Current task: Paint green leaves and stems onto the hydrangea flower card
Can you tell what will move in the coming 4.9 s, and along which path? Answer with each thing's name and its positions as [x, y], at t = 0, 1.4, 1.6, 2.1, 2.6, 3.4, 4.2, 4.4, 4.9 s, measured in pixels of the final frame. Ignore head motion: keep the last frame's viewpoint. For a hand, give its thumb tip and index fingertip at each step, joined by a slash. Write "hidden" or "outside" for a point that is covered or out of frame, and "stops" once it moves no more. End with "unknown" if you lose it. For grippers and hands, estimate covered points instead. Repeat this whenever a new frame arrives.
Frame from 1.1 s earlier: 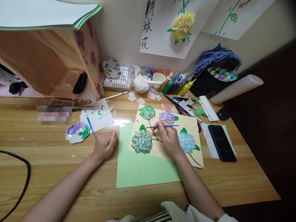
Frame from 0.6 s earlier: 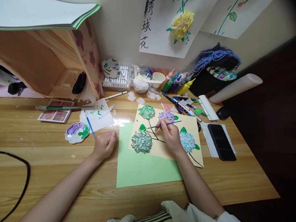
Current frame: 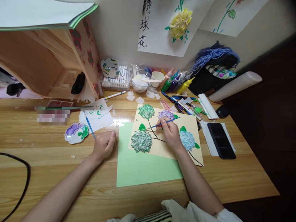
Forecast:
thin blue paintbrush: [163, 123] [166, 122] [163, 123] [161, 126] [162, 127] [164, 125] [185, 121] [131, 127] [80, 129]
left hand: [114, 134]/[112, 147] [113, 134]/[112, 147] [113, 133]/[112, 147] [113, 133]/[112, 147] [113, 133]/[112, 147] [113, 133]/[112, 147] [27, 140]/[56, 148] [23, 130]/[44, 139] [66, 136]/[64, 140]
right hand: [161, 119]/[157, 125] [166, 118]/[160, 123] [162, 121]/[156, 125] [158, 124]/[153, 129] [158, 124]/[153, 130] [161, 122]/[156, 128] [181, 117]/[171, 119] [126, 124]/[118, 130] [71, 132]/[79, 137]

